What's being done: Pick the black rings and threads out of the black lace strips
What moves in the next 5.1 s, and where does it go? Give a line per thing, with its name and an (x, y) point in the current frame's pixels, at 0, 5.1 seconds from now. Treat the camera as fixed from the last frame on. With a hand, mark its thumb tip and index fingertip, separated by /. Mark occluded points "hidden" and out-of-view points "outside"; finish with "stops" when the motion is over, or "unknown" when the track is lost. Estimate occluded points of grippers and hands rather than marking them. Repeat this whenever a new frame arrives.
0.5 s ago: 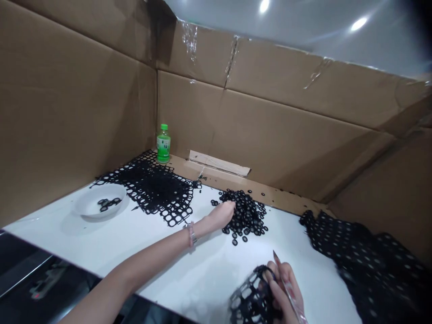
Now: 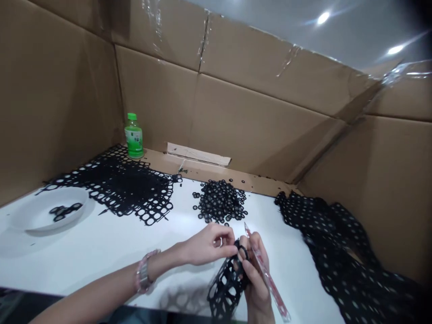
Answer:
pink craft knife: (266, 272) (187, 197)
left hand: (237, 247)/(230, 250) (213, 210)/(214, 209)
right hand: (246, 257)/(251, 255) (178, 188)/(184, 181)

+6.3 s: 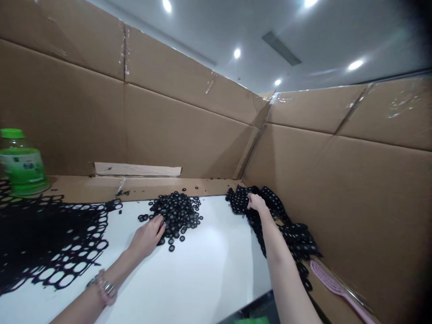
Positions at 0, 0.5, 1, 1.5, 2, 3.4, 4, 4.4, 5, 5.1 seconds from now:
pink craft knife: (249, 203) (246, 205) (246, 187) (262, 153) (246, 150) (161, 259) (151, 274) (175, 255) (172, 257) (171, 257)
black lace strip with rings: (248, 209) (246, 210) (248, 211) (240, 180) (252, 252) (174, 292) stops
left hand: (164, 224)/(163, 225) (164, 223)/(163, 226) (164, 223)/(164, 225) (155, 216)/(154, 223) (183, 259)/(202, 259) (113, 303)/outside (113, 305)/(111, 321) (124, 289)/(112, 316) (130, 297)/(128, 286) (128, 296)/(124, 285)
right hand: (248, 203)/(249, 200) (243, 202)/(244, 199) (244, 192)/(246, 190) (257, 155)/(269, 155) (260, 164)/(263, 167) (130, 278)/(145, 276) (128, 289)/(137, 291) (155, 253)/(168, 256) (149, 262)/(163, 264) (143, 273)/(157, 272)

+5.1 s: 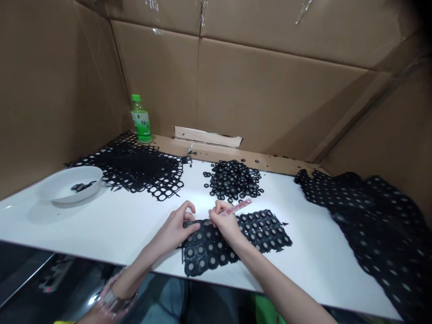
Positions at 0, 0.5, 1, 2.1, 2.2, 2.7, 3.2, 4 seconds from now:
pink craft knife: (234, 209) (227, 213) (243, 208) (246, 209) (247, 209) (243, 207) (241, 207) (248, 206)
left hand: (198, 224)/(195, 214) (199, 223)/(193, 215) (205, 221)/(205, 226) (205, 220)/(207, 227) (207, 220)/(209, 227) (212, 221)/(209, 226) (213, 220)/(210, 227) (219, 219)/(216, 223)
right hand: (209, 211)/(220, 216) (207, 218)/(214, 222) (222, 204)/(233, 210) (226, 202)/(237, 210) (227, 202)/(238, 209) (223, 211)/(231, 215) (222, 212)/(230, 216) (229, 210)/(236, 214)

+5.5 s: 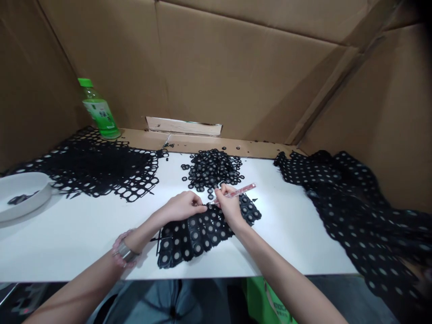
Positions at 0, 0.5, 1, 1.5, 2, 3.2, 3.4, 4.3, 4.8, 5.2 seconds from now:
pink craft knife: (236, 193) (230, 193) (229, 194) (233, 193) (236, 191) (230, 190) (224, 195) (237, 189) (234, 188) (247, 191)
left hand: (208, 206)/(200, 214) (205, 208)/(199, 213) (203, 209)/(201, 214) (204, 209)/(201, 214) (203, 210)/(198, 216) (203, 209)/(197, 214) (202, 209)/(196, 214) (213, 206)/(202, 212) (212, 205)/(201, 211) (217, 205)/(209, 210)
right hand: (216, 189)/(225, 198) (212, 196)/(220, 202) (211, 199)/(219, 205) (212, 197)/(221, 202) (215, 191)/(225, 197) (211, 196)/(219, 201) (208, 201)/(215, 205) (218, 194)/(225, 198) (216, 197)/(223, 200) (231, 183)/(239, 191)

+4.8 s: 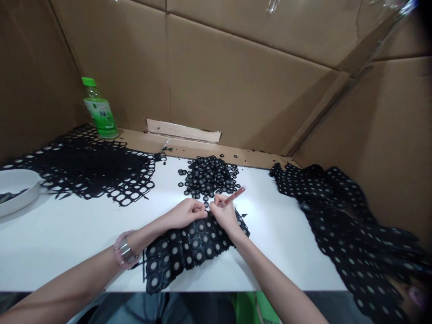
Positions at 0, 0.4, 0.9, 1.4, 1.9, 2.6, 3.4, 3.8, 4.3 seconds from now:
pink craft knife: (230, 198) (243, 201) (236, 197) (235, 198) (236, 198) (241, 199) (242, 198) (240, 197) (245, 198)
left hand: (207, 214)/(196, 220) (212, 214)/(204, 219) (211, 214)/(201, 216) (211, 213)/(202, 218) (209, 214)/(200, 219) (210, 212)/(204, 219) (217, 210)/(207, 217) (215, 210)/(205, 217) (216, 209)/(209, 216)
right hand: (212, 205)/(219, 210) (227, 192)/(234, 201) (218, 201)/(225, 206) (218, 203)/(225, 208) (217, 201)/(225, 207) (224, 194)/(231, 202) (225, 196)/(232, 202) (225, 200)/(231, 204) (227, 195)/(234, 202)

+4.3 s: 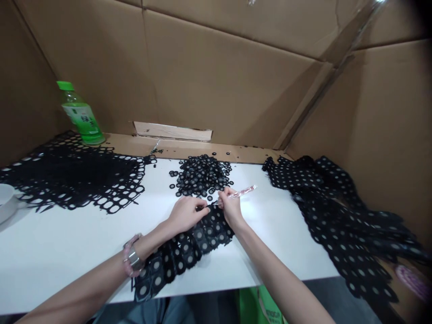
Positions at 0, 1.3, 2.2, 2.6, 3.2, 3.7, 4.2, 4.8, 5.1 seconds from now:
pink craft knife: (236, 194) (233, 192) (232, 193) (242, 195) (260, 199) (258, 238) (234, 199) (209, 221) (205, 221)
black lace strip with rings: (184, 248) (183, 248) (183, 247) (190, 243) (189, 236) (205, 227) (220, 260) (218, 257) (217, 256)
left hand: (207, 209)/(201, 216) (211, 207)/(204, 215) (210, 207)/(205, 216) (209, 203)/(204, 210) (205, 190)/(202, 198) (198, 177)/(197, 182) (178, 238)/(165, 246) (169, 233)/(156, 241) (169, 232)/(159, 240)
right hand: (218, 193)/(226, 200) (220, 195)/(225, 201) (217, 195)/(223, 201) (229, 182)/(230, 194) (247, 176)/(237, 185) (224, 221)/(240, 225) (226, 195)/(236, 202) (185, 215)/(189, 234) (178, 221)/(184, 239)

